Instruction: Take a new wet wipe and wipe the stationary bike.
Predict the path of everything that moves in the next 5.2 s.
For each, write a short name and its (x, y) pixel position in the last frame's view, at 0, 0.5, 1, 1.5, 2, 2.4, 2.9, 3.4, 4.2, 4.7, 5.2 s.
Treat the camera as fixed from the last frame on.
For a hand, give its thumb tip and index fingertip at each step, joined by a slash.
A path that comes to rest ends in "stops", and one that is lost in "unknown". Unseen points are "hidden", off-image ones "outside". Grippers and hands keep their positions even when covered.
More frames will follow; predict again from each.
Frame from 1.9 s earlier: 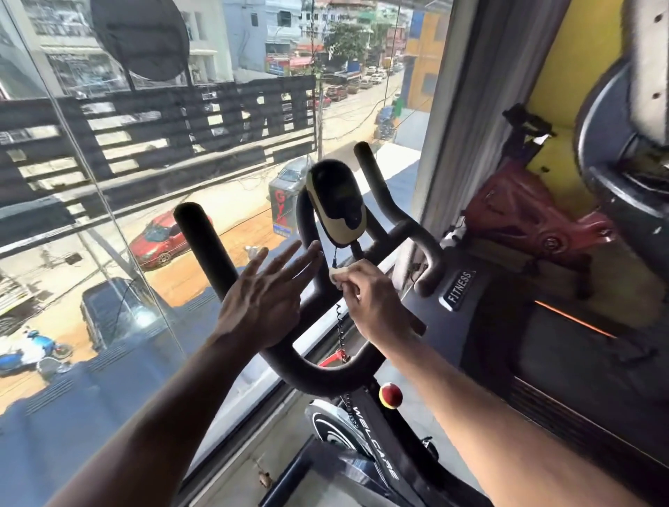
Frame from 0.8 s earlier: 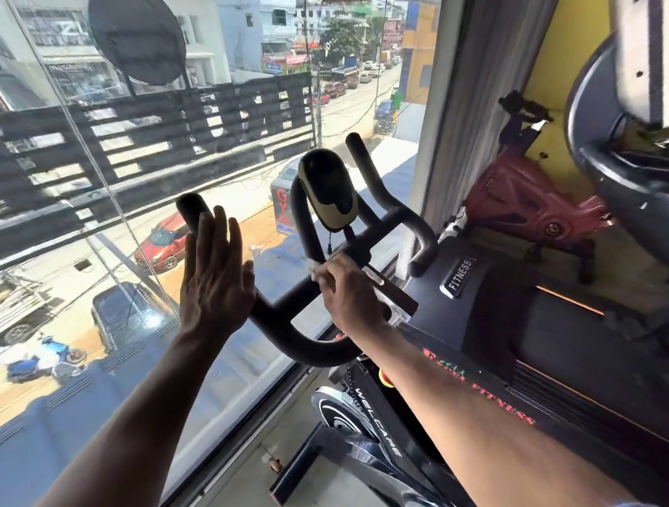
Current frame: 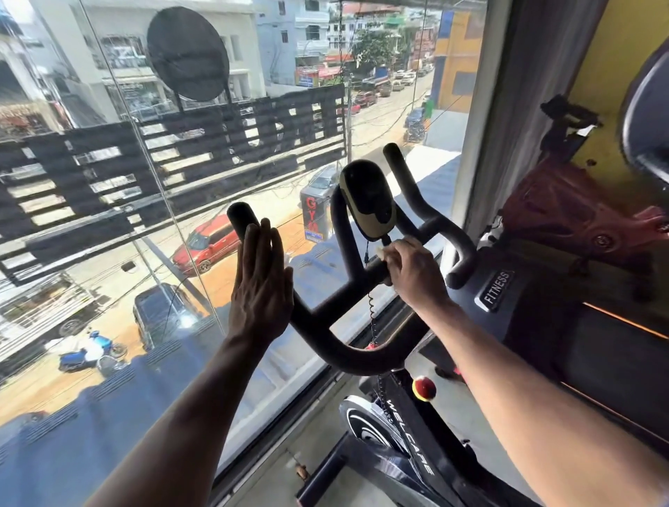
crumpled white wet wipe: (384, 253) (415, 300) (374, 342) (325, 348) (376, 373) (360, 351) (424, 350) (429, 335) (370, 334) (335, 333) (407, 350)
left hand: (283, 266)/(267, 229) (285, 269)/(268, 231) (285, 269)/(269, 234) (286, 269)/(271, 233) (283, 269)/(268, 235) (280, 270)/(268, 239) (277, 272)/(267, 239) (280, 271)/(270, 239) (281, 271)/(269, 241) stops
right hand: (388, 255)/(386, 256) (418, 305)/(412, 298) (384, 340)/(378, 341) (332, 360)/(328, 353) (389, 369)/(380, 365) (370, 350)/(367, 348) (420, 342)/(420, 338) (415, 342)/(425, 339) (329, 354)/(319, 343) (332, 347)/(323, 338) (410, 339)/(385, 334)

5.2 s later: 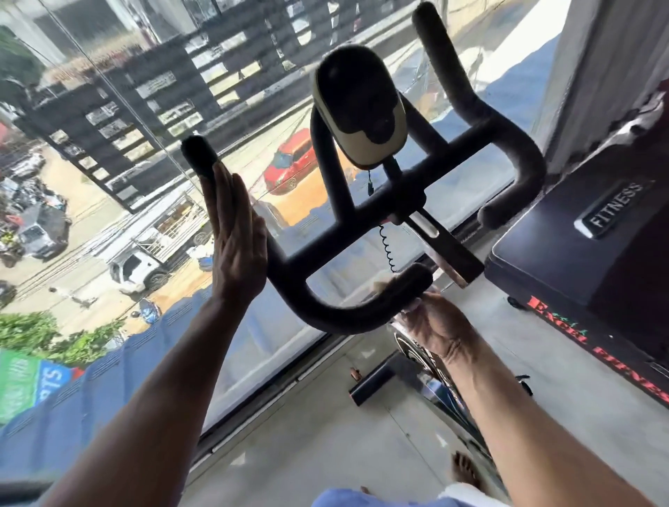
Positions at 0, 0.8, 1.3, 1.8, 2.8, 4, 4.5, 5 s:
crumpled white wet wipe: (402, 306) (339, 258) (354, 246) (364, 248) (443, 260) (229, 233) (213, 208) (202, 194)
left hand: (249, 215)/(233, 182) (289, 271)/(257, 241) (286, 269)/(255, 239) (285, 272)/(255, 244) (301, 299)/(273, 268) (343, 318)/(305, 292) (389, 312)/(378, 270) (384, 308)/(370, 268)
right hand: (403, 296)/(384, 283) (324, 245)/(314, 239) (336, 226)/(338, 229) (351, 237)/(348, 238) (442, 243)/(433, 242) (251, 213)/(235, 224) (236, 201)/(230, 211) (222, 182)/(209, 184)

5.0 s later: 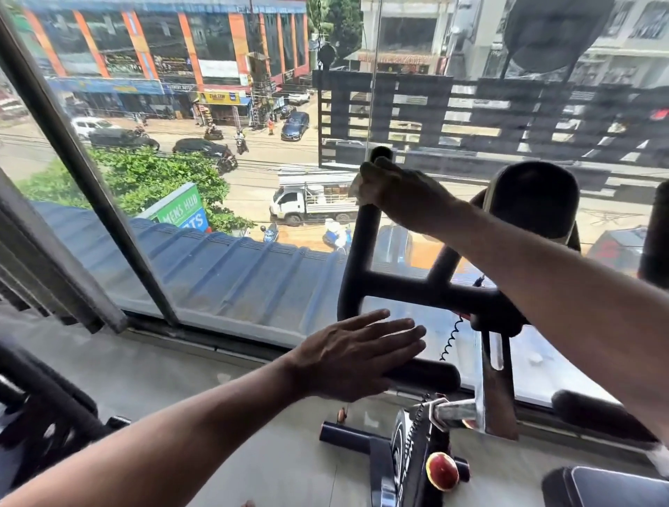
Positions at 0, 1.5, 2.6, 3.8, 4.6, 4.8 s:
crumpled white wet wipe: (359, 185) (369, 150) (364, 166) hidden (370, 234) (366, 257)
left hand: (397, 370)/(416, 333) (370, 321)/(378, 276) (365, 315)/(376, 279) (362, 339)/(369, 318) (366, 362)/(376, 333) (369, 362)/(382, 333)
right hand: (376, 188)/(368, 182) (380, 145)/(375, 156) (399, 144)/(362, 153) (382, 249)/(375, 254) (368, 235)/(371, 235) (361, 262)/(367, 259)

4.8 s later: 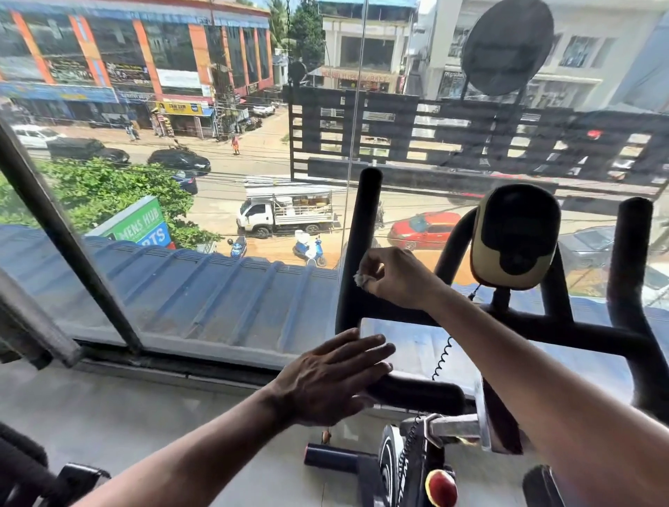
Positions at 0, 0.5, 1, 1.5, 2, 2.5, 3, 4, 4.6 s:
crumpled white wet wipe: (362, 279) (347, 234) (340, 268) (363, 159) (362, 206) (360, 262) (365, 293) (558, 253) (551, 203)
left hand: (371, 387)/(381, 356) (377, 393)/(380, 359) (379, 394)/(381, 358) (379, 383)/(380, 352) (368, 372)/(378, 345) (363, 215)/(384, 197) (377, 238)/(402, 213) (448, 285)/(457, 228) (428, 311)/(447, 262)
right hand: (357, 284)/(362, 281) (353, 246)/(349, 246) (357, 264)/(350, 266) (373, 166)/(364, 169) (372, 236)/(359, 228) (364, 266)/(362, 262) (371, 298)/(372, 289) (559, 255)/(568, 242) (544, 224)/(557, 198)

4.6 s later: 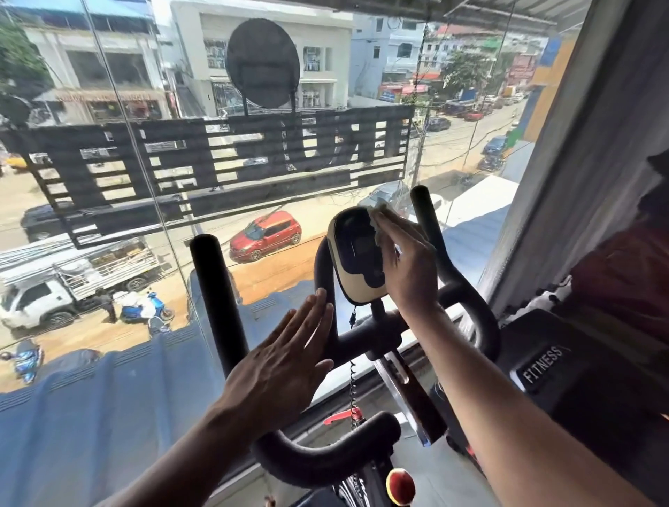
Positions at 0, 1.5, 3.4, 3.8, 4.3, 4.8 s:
crumpled white wet wipe: (378, 217) (379, 262) (336, 255) (321, 252) (394, 233) (385, 292)
left hand: (329, 357)/(323, 302) (325, 363)/(325, 308) (318, 375)/(333, 325) (322, 378)/(330, 308) unknown
right hand: (381, 236)/(381, 212) (380, 289)/(372, 262) (337, 257)/(345, 248) (330, 245)/(320, 247) (399, 236)/(393, 223) (377, 292)/(381, 286)

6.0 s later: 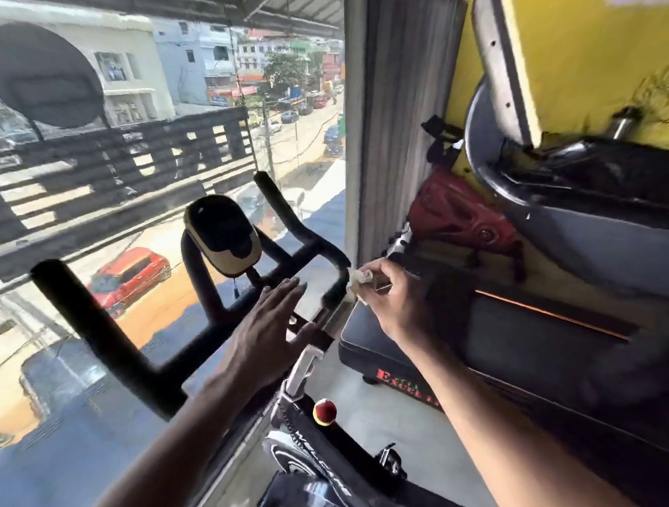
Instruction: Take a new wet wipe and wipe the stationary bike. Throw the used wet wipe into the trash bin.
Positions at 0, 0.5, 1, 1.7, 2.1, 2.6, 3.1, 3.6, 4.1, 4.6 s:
crumpled white wet wipe: (360, 282) outside hidden hidden hidden hidden hidden hidden hidden hidden
left hand: (320, 323)/(310, 284) (571, 397)/(564, 345) outside unknown
right hand: (362, 281)/(367, 279) outside unknown

